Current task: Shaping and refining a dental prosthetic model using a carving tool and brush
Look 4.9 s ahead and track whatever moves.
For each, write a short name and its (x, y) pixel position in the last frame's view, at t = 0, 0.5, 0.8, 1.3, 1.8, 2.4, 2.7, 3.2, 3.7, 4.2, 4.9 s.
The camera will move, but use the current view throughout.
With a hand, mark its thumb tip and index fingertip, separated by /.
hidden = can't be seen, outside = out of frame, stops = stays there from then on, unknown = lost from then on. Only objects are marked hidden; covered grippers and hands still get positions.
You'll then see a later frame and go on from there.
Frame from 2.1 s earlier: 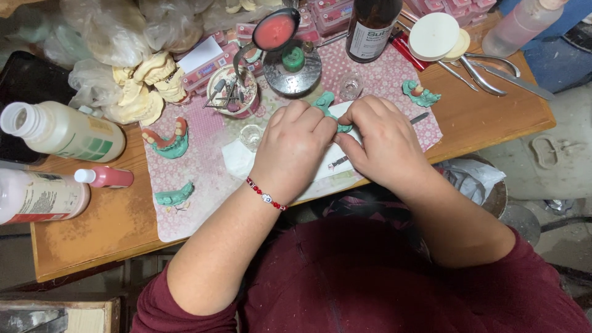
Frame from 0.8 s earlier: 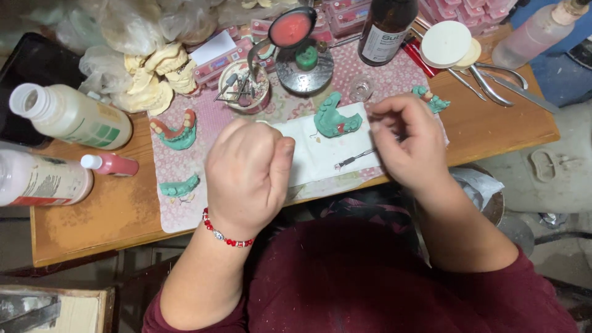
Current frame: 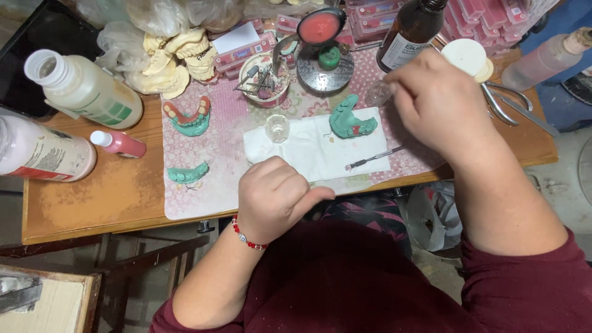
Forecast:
left hand: (332, 189)/(291, 198) (320, 175)/(310, 176) (319, 174)/(309, 176) (322, 178)/(312, 177) (323, 178)/(312, 177) (325, 179)/(313, 179) (325, 179)/(314, 180) (325, 179)/(314, 180) (349, 149)/(348, 130) (344, 138)/(345, 126) (343, 135)/(344, 130)
right hand: (395, 88)/(390, 80) (383, 85)/(392, 79) (384, 85)/(387, 81) (359, 137)/(358, 127) (357, 142)/(356, 125) (358, 139)/(356, 127) (358, 138)/(355, 130) (367, 136)/(364, 116) (369, 141)/(363, 114) (363, 135)/(361, 119) (365, 135)/(362, 119)

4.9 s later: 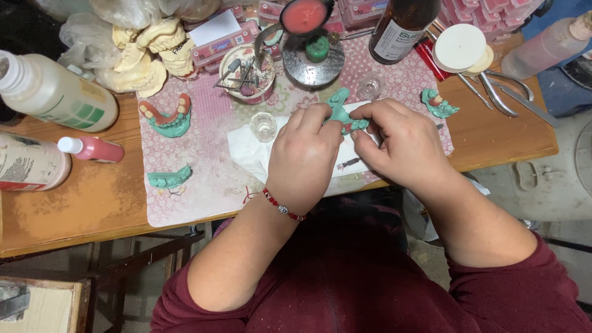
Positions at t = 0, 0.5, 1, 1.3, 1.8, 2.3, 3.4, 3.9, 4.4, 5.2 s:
green dental arch model with small pink patch: (343, 113) (349, 120) (349, 120) (349, 120) (349, 120) (349, 120) (349, 120) (349, 120) (349, 120) (339, 124)
small bent wire clasp: (317, 134) (317, 134) hidden hidden hidden (351, 136) (358, 126) (362, 134) hidden hidden
left hand: (335, 134)/(335, 128) (294, 128)/(295, 129) (309, 126)/(306, 139) (311, 122)/(310, 134) (343, 141)/(337, 143) (352, 142)/(347, 140) (358, 135)/(356, 133) (364, 145)/(363, 147) (331, 149)/(337, 124) (337, 142)/(336, 136)
right hand: (357, 133)/(353, 116) (376, 131)/(375, 94) (389, 123)/(389, 98) (388, 123)/(386, 106) (369, 129)/(364, 123) (359, 139)/(357, 138) (386, 115)/(383, 107) (373, 134)/(374, 140) (360, 127)/(364, 126) (352, 129)/(358, 129)

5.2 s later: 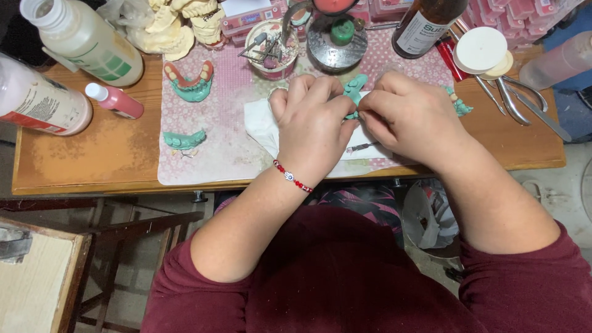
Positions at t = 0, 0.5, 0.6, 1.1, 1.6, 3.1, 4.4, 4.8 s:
right hand: (365, 111)/(371, 112) (378, 104)/(373, 103) (378, 111)/(374, 108) (375, 113)/(371, 105) (375, 110)/(373, 108) (369, 97)/(380, 91) (370, 121)/(371, 98) (373, 120)/(369, 101)

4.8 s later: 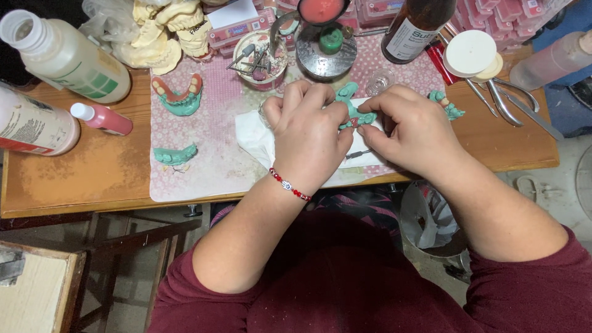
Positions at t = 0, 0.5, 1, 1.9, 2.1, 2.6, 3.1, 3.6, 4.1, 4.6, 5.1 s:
left hand: (342, 130)/(339, 124) (341, 127)/(338, 122) (343, 133)/(348, 115) (349, 123)/(352, 123) (350, 122)/(352, 123) (349, 124)/(351, 123) (348, 122)/(351, 123) (349, 120)/(351, 123) (348, 123)/(351, 123) (343, 129)/(356, 106) (341, 125)/(356, 99)

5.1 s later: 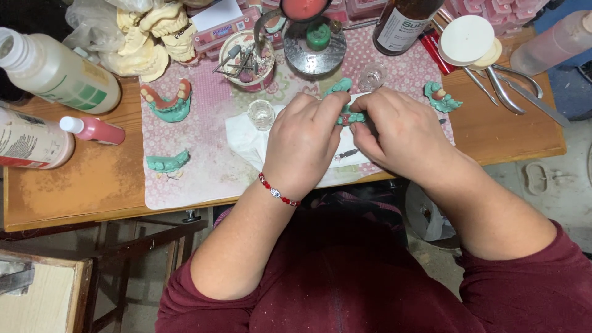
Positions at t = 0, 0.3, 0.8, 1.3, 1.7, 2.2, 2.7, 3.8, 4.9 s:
left hand: (332, 125)/(345, 98) (333, 129)/(345, 99) (342, 134)/(340, 112) (349, 139)/(353, 110) (343, 137)/(345, 107) (311, 156)/(305, 155) (316, 172)/(299, 182) (327, 113)/(327, 96) (326, 137)/(328, 105)
right hand: (358, 121)/(358, 109) (359, 122)/(358, 108) (359, 123)/(355, 104) (360, 123)/(357, 102) (360, 126)/(355, 95) (414, 87)/(389, 63) (402, 81)/(376, 71) (383, 102)/(369, 92) (346, 126)/(343, 115)

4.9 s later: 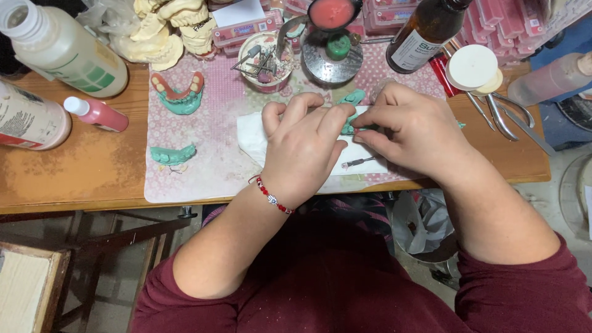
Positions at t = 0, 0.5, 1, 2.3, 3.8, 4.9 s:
thin metal carving tool: (362, 161) (362, 161) (381, 158) (377, 141) (374, 144) (364, 148)
left hand: (339, 143)/(348, 113) (336, 140)/(344, 111) (272, 135)/(270, 118) (335, 136)/(329, 147) (366, 138)/(360, 128) (364, 143)/(355, 131)
right hand: (360, 134)/(358, 124) (370, 133)/(366, 106) (394, 155)/(393, 152) (412, 148)/(396, 137) (398, 144)/(392, 138) (384, 149)/(381, 142)

